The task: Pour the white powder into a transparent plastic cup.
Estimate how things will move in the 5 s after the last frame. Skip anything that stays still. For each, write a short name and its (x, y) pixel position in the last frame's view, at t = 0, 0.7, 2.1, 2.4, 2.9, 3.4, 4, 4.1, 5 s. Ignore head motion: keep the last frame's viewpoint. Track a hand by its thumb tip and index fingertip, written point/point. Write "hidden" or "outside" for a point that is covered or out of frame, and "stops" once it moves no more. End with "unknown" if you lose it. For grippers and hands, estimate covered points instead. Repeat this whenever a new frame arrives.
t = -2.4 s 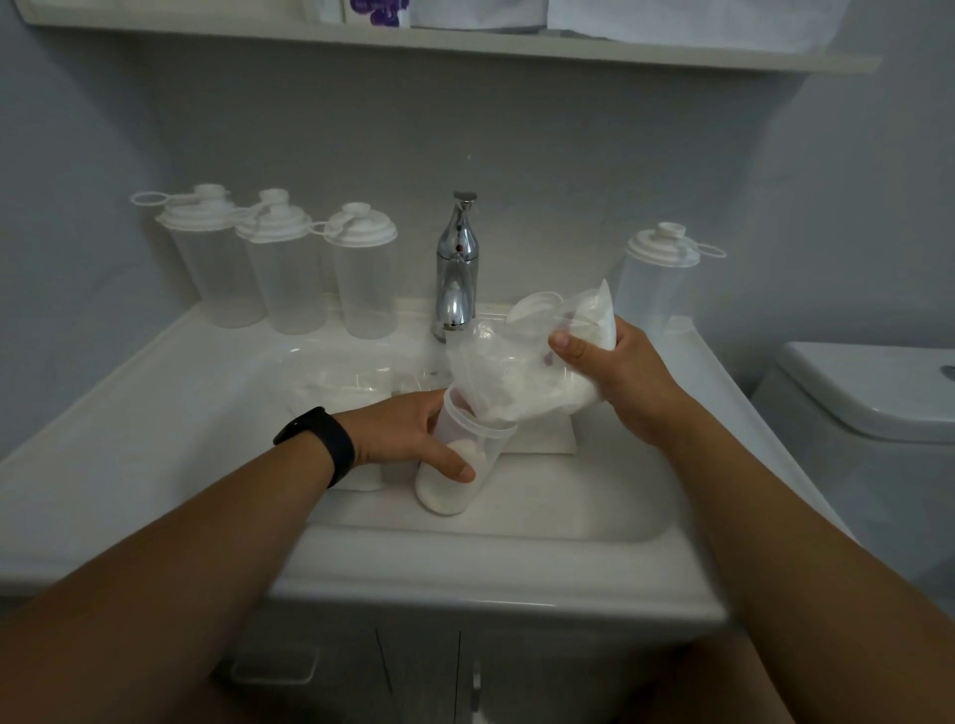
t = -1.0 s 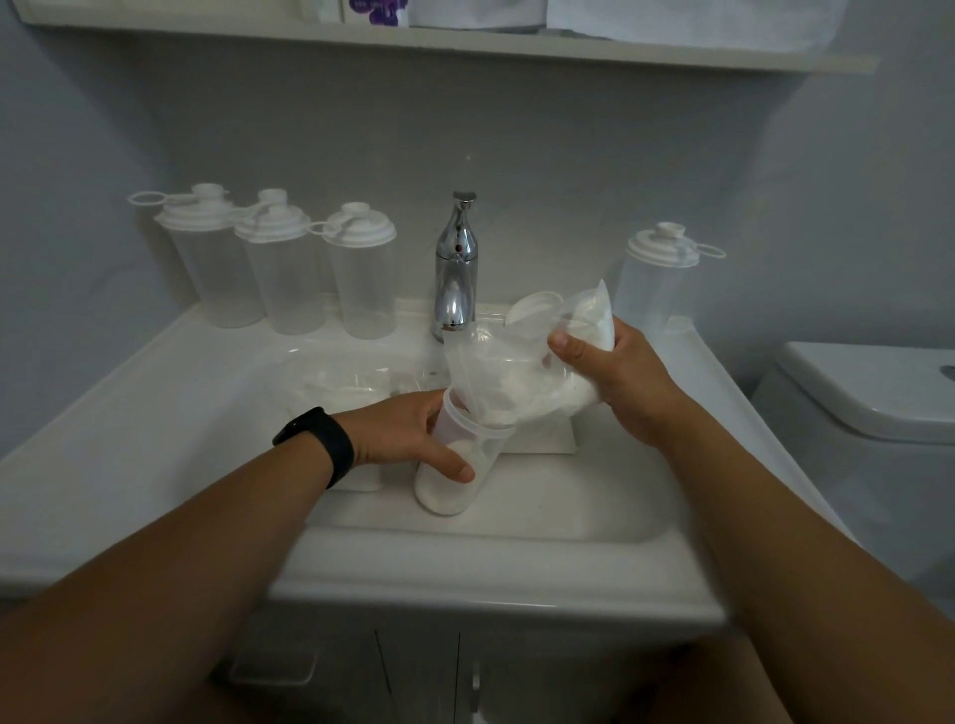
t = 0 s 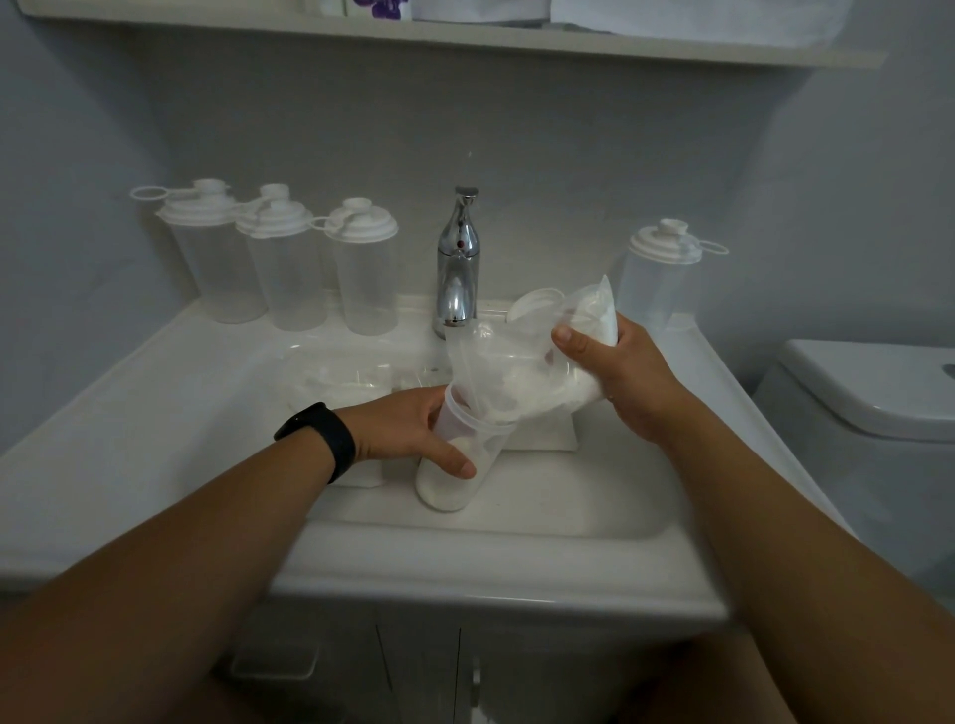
right hand: (551, 328)/(550, 326) (550, 325)/(551, 319) (548, 327)/(550, 321) (544, 327)/(550, 322) (556, 328)/(552, 321) (552, 323)/(554, 320) (556, 323)/(557, 314) (556, 325)/(556, 315) (562, 315)/(563, 310)

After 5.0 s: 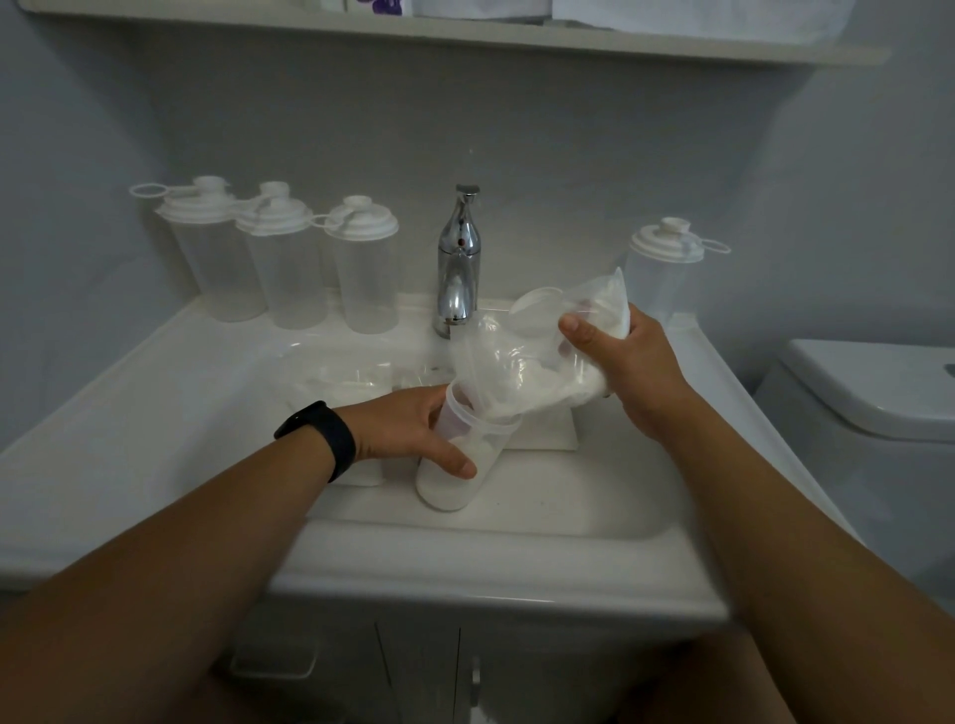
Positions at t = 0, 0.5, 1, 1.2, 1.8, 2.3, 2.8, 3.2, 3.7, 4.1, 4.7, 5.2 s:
clear plastic cup without lid: (464, 451) (464, 451) (464, 449) (466, 447) (481, 412) (489, 399) (487, 403) (486, 404) (482, 414) (483, 418) stops
clear plastic bag of white powder: (539, 351) (536, 354) (539, 350) (540, 349) (540, 321) (550, 328) (547, 331) (549, 329) (544, 336) (542, 340) stops
left hand: (472, 473)/(492, 418) (472, 474)/(490, 417) (471, 472)/(489, 411) (475, 472)/(491, 409) (502, 428)/(492, 362) (504, 417)/(509, 356) (500, 416)/(508, 364) (499, 419)/(508, 366) (492, 430)/(507, 377) (492, 436)/(508, 379) (494, 440)/(509, 385) (490, 447)/(510, 389)
right hand: (564, 314)/(564, 309) (559, 318)/(562, 316) (564, 315)/(563, 315) (561, 313)/(563, 313) (559, 288)/(555, 294) (581, 300)/(568, 302) (563, 298)/(559, 311) (566, 290)/(567, 312) (568, 293)/(566, 311) (562, 292)/(563, 314) stops

